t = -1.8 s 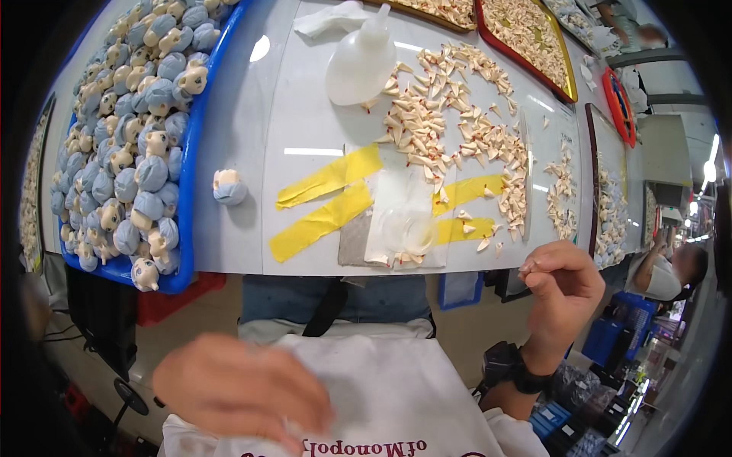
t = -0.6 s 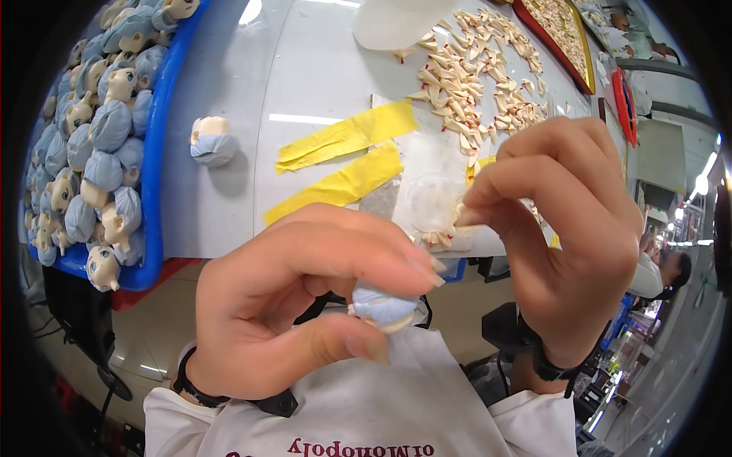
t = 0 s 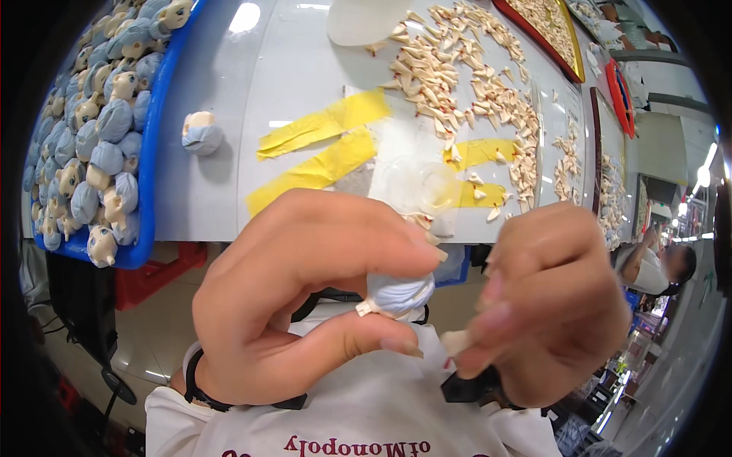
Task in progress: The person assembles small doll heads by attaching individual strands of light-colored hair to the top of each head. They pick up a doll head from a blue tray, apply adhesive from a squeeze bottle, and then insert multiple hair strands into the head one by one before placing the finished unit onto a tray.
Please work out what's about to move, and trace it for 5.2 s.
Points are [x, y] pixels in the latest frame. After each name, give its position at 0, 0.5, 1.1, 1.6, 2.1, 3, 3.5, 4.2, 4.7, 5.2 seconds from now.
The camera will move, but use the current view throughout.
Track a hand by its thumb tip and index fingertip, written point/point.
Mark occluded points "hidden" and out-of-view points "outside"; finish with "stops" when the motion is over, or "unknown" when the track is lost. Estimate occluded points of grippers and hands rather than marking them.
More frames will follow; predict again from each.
blue-haired doll head: [399, 292] [424, 333] [329, 274] [332, 275] [333, 261] [358, 260] [403, 290] [592, 224] [614, 213] hidden
blue-haired doll head: [201, 134] [201, 134] [201, 134] [201, 134] [201, 134] [201, 134] [201, 134] [201, 134] [211, 178] [226, 227]
small cream pointed piece with red tip: [454, 343] [440, 331] [345, 296] [295, 266] [299, 267] [332, 260] [378, 294] hidden hidden hidden
small cream pointed piece with red tip: hidden hidden hidden hidden [529, 192] [434, 199] [423, 286] hidden hidden hidden
left hand: [409, 350]/[405, 253] [447, 377]/[432, 297] [387, 342]/[327, 233] [374, 353]/[310, 221] [359, 346]/[318, 235] [396, 323]/[347, 196] [425, 346]/[382, 240] [416, 314]/[413, 231] [164, 170]/[193, 124] [216, 252]/[199, 211]
right hand: [441, 340]/[487, 326] [454, 300]/[476, 323] [498, 112]/[498, 99] [556, 272]/[568, 257] [530, 197]/[551, 185] [468, 204]/[471, 197] [434, 285]/[458, 285] [535, 284]/[543, 222] [613, 217]/[618, 202] [579, 171]/[580, 166]

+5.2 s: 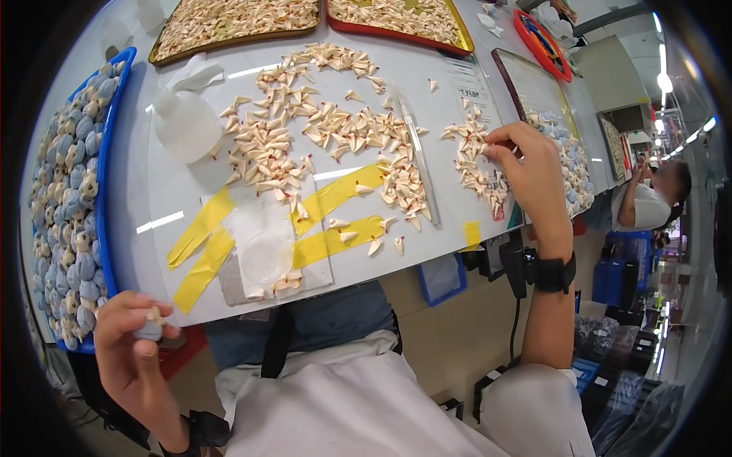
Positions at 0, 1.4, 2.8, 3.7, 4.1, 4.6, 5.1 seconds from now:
blue-haired doll head: [149, 326] [175, 356] [202, 353] [222, 359] [226, 361] [180, 334] [180, 343]
small cream pointed piece with red tip: [485, 149] [384, 255] [284, 270] [260, 369] [269, 364] [212, 343] [215, 346]
left hand: [148, 341]/[143, 316] [212, 372]/[207, 316] [241, 388]/[231, 336] [275, 400]/[237, 340] [280, 387]/[231, 342] [232, 362]/[190, 317] [228, 364]/[192, 318]
right hand: [497, 148]/[498, 142] [377, 270]/[397, 238] [306, 243]/[283, 238] [268, 357]/[262, 356] [286, 328]/[272, 338] [388, 145]/[389, 134] [384, 147]/[382, 138]

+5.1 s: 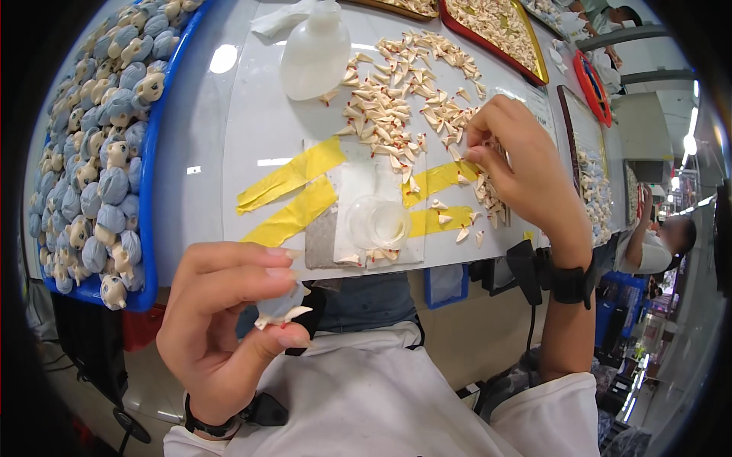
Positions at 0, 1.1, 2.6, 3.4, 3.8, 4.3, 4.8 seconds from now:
blue-haired doll head: [278, 306] [272, 314] [341, 319] [407, 315] [591, 207] hidden hidden
translucent squeeze bottle: [315, 57] [315, 57] [315, 57] [315, 57] [315, 57] [315, 57] [335, 55]
small cream pointed piece with red tip: [296, 313] [255, 333] [319, 323] hidden hidden hidden hidden
small cream pointed piece with red tip: [469, 157] [530, 247] [385, 322] hidden hidden hidden hidden
left hand: [306, 336]/[273, 276] [304, 365]/[256, 286] [377, 363]/[324, 262] [402, 363]/[372, 316] [48, 237]/[36, 199] [66, 214]/[47, 169] [57, 173]/[47, 155]
right hand: [481, 148]/[483, 140] [521, 260]/[535, 234] [389, 327]/[408, 307] [399, 369]/[404, 274] [587, 208]/[589, 195] [530, 145]/[525, 99] [340, 74]/[330, 45]

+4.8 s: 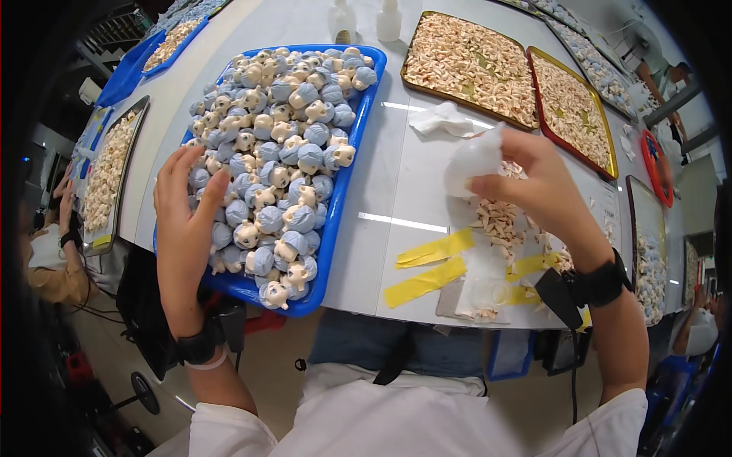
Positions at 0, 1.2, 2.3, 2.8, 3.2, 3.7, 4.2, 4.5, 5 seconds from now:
blue-haired doll head: hidden hidden hidden hidden hidden [238, 85] [396, 332] [419, 336] [401, 349]
translucent squeeze bottle: [475, 166] [570, 282] [575, 251] [453, 162] stops
small cream pointed piece with red tip: hidden hidden hidden hidden hidden hidden [584, 241] [633, 248] [650, 301]
right hand: [479, 184]/[471, 156] [576, 282]/[577, 257] [584, 269]/[588, 230] [463, 181]/[452, 136] [565, 214]/[563, 179] [602, 251]/[602, 237] [592, 242]/[596, 237] [640, 255]/[636, 239] [650, 316]/[652, 278]

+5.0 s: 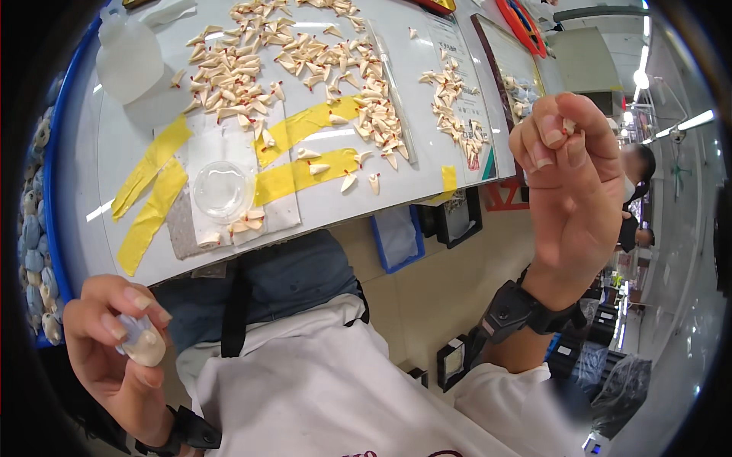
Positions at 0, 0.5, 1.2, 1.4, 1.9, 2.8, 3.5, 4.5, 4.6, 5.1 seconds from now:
blue-haired doll head: [142, 342] [151, 351] [191, 352] [173, 340] [181, 331] [224, 335] [231, 340] [164, 319] [160, 322] [142, 330]
small cream pointed piece with red tip: [568, 127] [563, 136] [346, 143] [280, 154] [259, 180] [258, 368] [245, 340] [143, 326] [140, 330] [125, 329]
small cream pointed piece with red tip: hidden hidden hidden hidden hidden hidden hidden [410, 135] [406, 163] [372, 157]
left hand: [151, 369]/[111, 317] [154, 372]/[128, 329] [217, 390]/[191, 307] [190, 394]/[182, 297] [211, 379]/[180, 306] [254, 370]/[212, 301] [262, 367]/[193, 308] [215, 378]/[148, 279] [210, 373]/[145, 287] [178, 394]/[134, 311]
right hand: [579, 153]/[558, 85] [582, 152]/[543, 98] [351, 139]/[363, 117] [295, 151]/[302, 124] [285, 158]/[280, 143] [261, 357]/[273, 351] [287, 274]/[290, 261] [420, 142]/[420, 124] [408, 174]/[413, 142] [373, 165]/[380, 138]

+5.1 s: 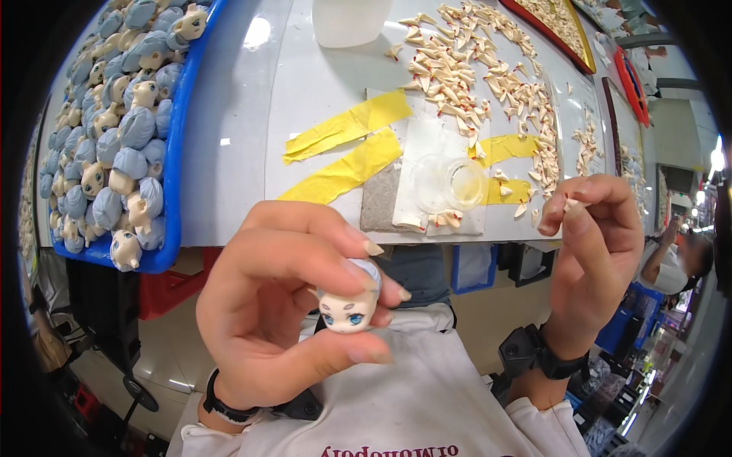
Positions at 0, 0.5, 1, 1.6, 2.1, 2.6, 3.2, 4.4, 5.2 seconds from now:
blue-haired doll head: [349, 299] [344, 298] [393, 290] [415, 303] [432, 305] hidden hidden hidden hidden
small cream pointed piece with red tip: [315, 292] [337, 292] [360, 292] [390, 311] hidden hidden hidden hidden hidden
small cream pointed piece with red tip: [571, 205] [510, 183] [489, 188] [440, 304] [457, 304] hidden hidden hidden hidden
small cream pointed piece with red tip: hidden hidden hidden hidden hidden hidden hidden [587, 152] [611, 186]
left hand: [391, 377]/[327, 273] [374, 391]/[322, 250] [424, 356]/[366, 221] [430, 365]/[392, 256] [430, 319]/[444, 282] [119, 228]/[89, 178] [135, 89]/[140, 14] [50, 148]/[53, 136] [253, 314]/[242, 231]
right hand: [573, 212]/[577, 191] [519, 198]/[533, 180] [515, 203]/[524, 191] [458, 303]/[474, 303] [437, 381]/[486, 235] [624, 196]/[624, 185] [623, 198]/[630, 180] [593, 154]/[598, 151] [616, 193]/[619, 187]

